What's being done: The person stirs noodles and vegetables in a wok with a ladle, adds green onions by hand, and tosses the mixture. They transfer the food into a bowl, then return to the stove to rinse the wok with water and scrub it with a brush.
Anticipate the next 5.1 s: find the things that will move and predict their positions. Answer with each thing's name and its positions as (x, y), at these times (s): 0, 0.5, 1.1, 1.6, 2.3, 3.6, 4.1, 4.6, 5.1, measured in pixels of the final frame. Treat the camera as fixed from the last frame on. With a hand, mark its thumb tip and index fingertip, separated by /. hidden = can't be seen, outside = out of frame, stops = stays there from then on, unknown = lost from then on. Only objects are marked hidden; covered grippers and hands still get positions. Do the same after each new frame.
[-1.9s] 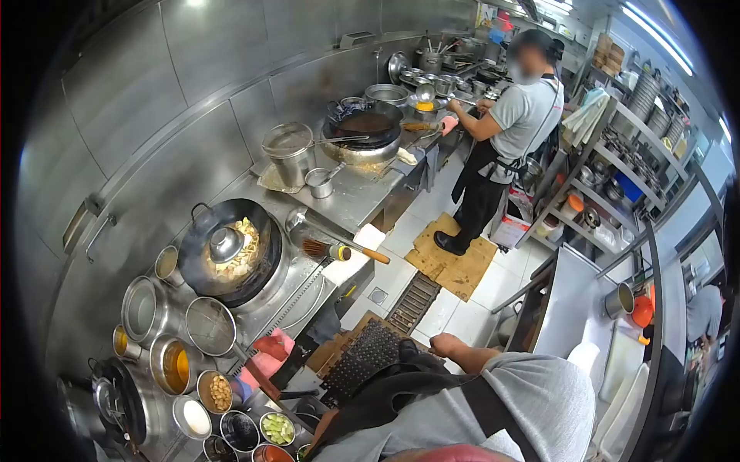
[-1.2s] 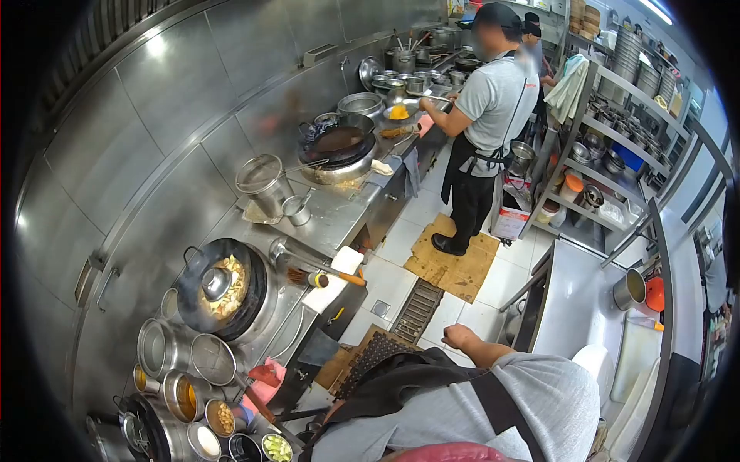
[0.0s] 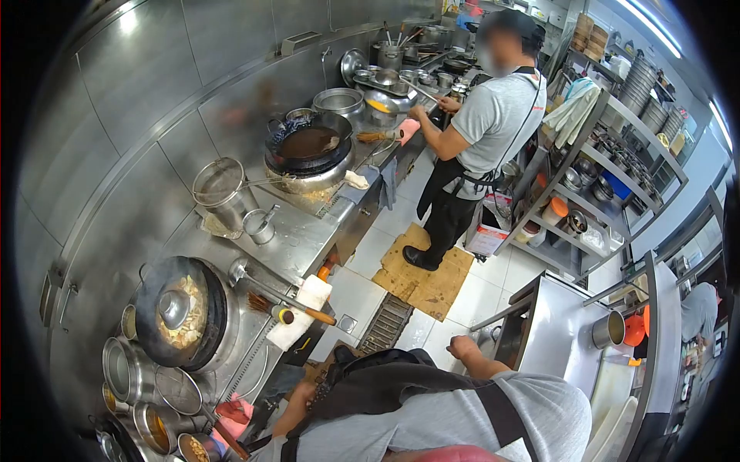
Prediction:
long steel ladle with wooden grip: (277, 295) (277, 295) (277, 295) (277, 295) (267, 291) (198, 280) (196, 285) stops
left hand: (316, 394)/(316, 392) (327, 396)/(330, 399) (330, 432)/(327, 433) (300, 417)/(299, 413) (233, 422)/(233, 419) (247, 419)/(234, 420) stops
right hand: (445, 348)/(450, 346) (408, 343)/(413, 340) (435, 365)/(440, 362) (383, 366)/(390, 364) (307, 321)/(309, 313) (216, 300)/(214, 291) (211, 306)/(210, 302) stops

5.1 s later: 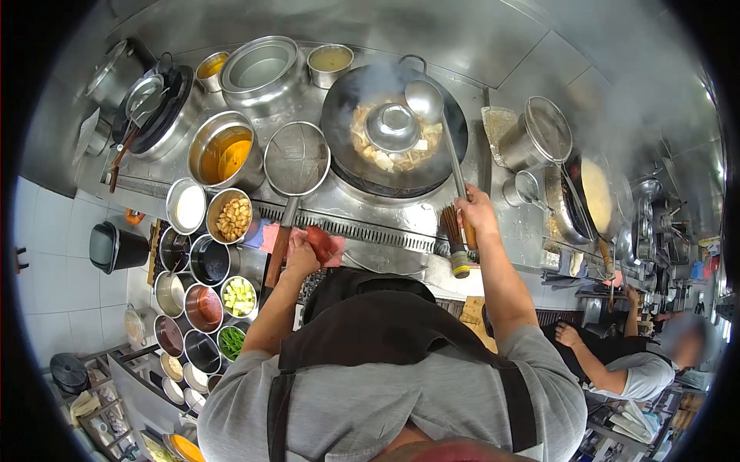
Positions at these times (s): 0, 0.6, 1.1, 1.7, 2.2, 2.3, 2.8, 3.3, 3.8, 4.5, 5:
long steel ladle with wooden grip: (451, 150) (458, 138) (467, 140) (429, 179) (437, 168) (450, 158) (447, 152) (445, 170) (438, 210) (519, 219) (498, 245)
small steel bowl: (393, 127) (393, 127) (393, 127) (393, 127) (393, 127) (393, 127) (393, 127) (397, 138) (373, 154) (377, 151) (338, 132)
right hand: (458, 200)/(457, 193) (479, 182)/(483, 176) (486, 196)/(490, 192) (474, 256)/(473, 243) (473, 246)/(472, 232) (476, 234)/(477, 218) (458, 205)/(463, 184) (470, 243)/(471, 216) (454, 274)/(451, 246) (504, 284)/(511, 260) (484, 303)/(492, 283)

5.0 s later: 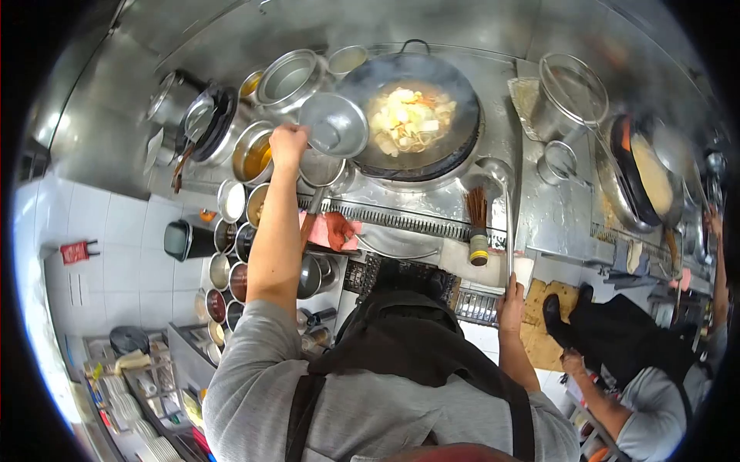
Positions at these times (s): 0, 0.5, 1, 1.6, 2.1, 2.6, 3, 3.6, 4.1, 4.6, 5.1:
long steel ladle with wooden grip: (510, 225) (465, 274) (465, 274) (465, 274) (465, 274) (465, 274) (465, 274) (489, 224) (464, 174) (241, 156) (227, 151)
small steel bowl: (333, 125) (300, 285) (264, 435) outside outside hidden hidden hidden hidden hidden hidden
dark red cloth: (338, 229) (338, 229) (338, 229) (338, 229) (338, 229) (338, 229) (338, 229) (338, 229) (338, 223) (300, 225) (300, 233)
left hand: (303, 130)/(300, 135) (280, 309)/(281, 311) (275, 449)/(277, 451) outside outside (302, 423)/(297, 417) (312, 364)/(309, 355) (322, 278)/(309, 268) (341, 231)/(327, 218) (298, 219)/(304, 214) (302, 232)/(306, 226)
right hand: (505, 297)/(515, 273) (458, 287)/(454, 275) (341, 331)/(335, 325) (311, 372)/(307, 370) (311, 374)/(307, 371) outside (283, 411)/(287, 406) (505, 279)/(513, 274) (469, 259)/(476, 254) (291, 175)/(292, 159) (278, 170)/(280, 159)

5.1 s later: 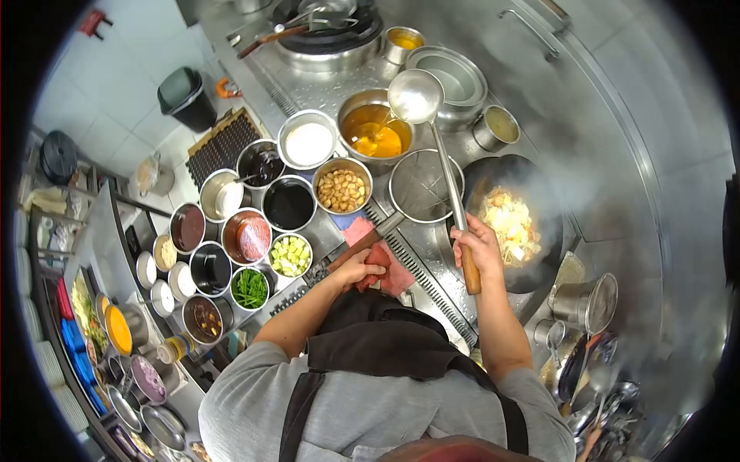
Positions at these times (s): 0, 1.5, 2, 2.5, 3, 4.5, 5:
long steel ladle with wooden grip: (445, 165) (533, 252) (520, 312) (509, 331) (508, 338) (514, 317) (532, 318)
dark red cloth: (376, 264) (469, 262) (471, 263) (471, 285) (466, 296) (442, 297) (472, 275)
black wok with loop handles: (511, 223) (509, 225) (509, 224) (504, 237) (501, 243) (495, 242) (508, 230)
left hand: (384, 270)/(384, 260) (482, 248)/(480, 258) (480, 269)/(481, 264) (479, 288)/(478, 288) (475, 300)/(476, 296) (450, 305)/(456, 295) (483, 280)/(486, 272)
right hand: (457, 233)/(456, 214) (532, 308)/(540, 289) (522, 376)/(531, 355) (504, 394)/(518, 375) (501, 405)/(516, 386) (500, 373)/(514, 357) (511, 375)/(527, 359)

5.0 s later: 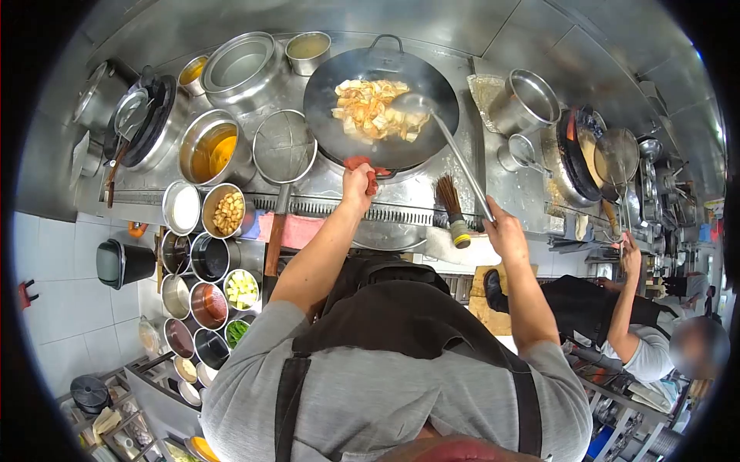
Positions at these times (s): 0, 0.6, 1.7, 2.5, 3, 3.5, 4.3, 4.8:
long steel ladle with wooden grip: (456, 156) (435, 109) (449, 186) (434, 194) (432, 199) (426, 186) (447, 194) (437, 184)
dark red cloth: (363, 173) (361, 165) (356, 199) (356, 186) (352, 199) (349, 210) stops
black wok with loop handles: (380, 110) (377, 104) (372, 124) (377, 120) (373, 127) stops
left hand: (371, 168)/(369, 160) (369, 163)/(367, 153) (365, 186)/(366, 183) (363, 182)/(363, 184) (359, 198)/(358, 188) (359, 213)/(358, 196) (361, 206)/(362, 190) (360, 216)/(358, 205)
right hand: (487, 222)/(488, 195) (449, 166)/(454, 143) (508, 257)/(500, 224) (484, 257)/(477, 226) (487, 268)/(480, 236) (475, 260)/(471, 231) (505, 268)/(499, 235) (482, 248)/(479, 217)

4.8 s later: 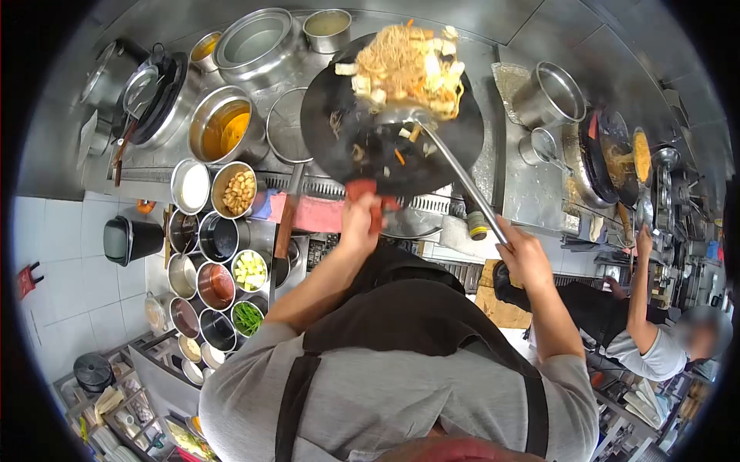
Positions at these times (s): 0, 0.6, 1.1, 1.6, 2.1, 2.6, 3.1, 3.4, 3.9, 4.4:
long steel ladle with wooden grip: (460, 176) (453, 194) (464, 174) (480, 132) (455, 95) (427, 112) (476, 119) (488, 127) (511, 182) (489, 205)
dark red cloth: (368, 200) (369, 195) (376, 164) (378, 147) (379, 147) (378, 148) (352, 169) (332, 206) (331, 211) (329, 213)
black wok with loop handles: (392, 114) (391, 114) (399, 95) (400, 84) stops
left hand: (377, 203)/(376, 191) (380, 198)/(378, 184) (384, 161)/(381, 150) (388, 145)/(386, 137) (387, 146)/(386, 134) (387, 146)/(385, 135) (352, 150)/(353, 153) (336, 209)/(321, 195) (334, 210)/(311, 195) (289, 244)/(281, 236)
right hand: (502, 246)/(501, 213) (502, 266)/(499, 234) (508, 248)/(505, 220) (489, 199)/(496, 174) (460, 150)/(468, 132) (484, 160)/(468, 134) (500, 201)/(504, 172) (507, 213)/(514, 187) (502, 239)/(513, 221) (494, 229)/(498, 215)

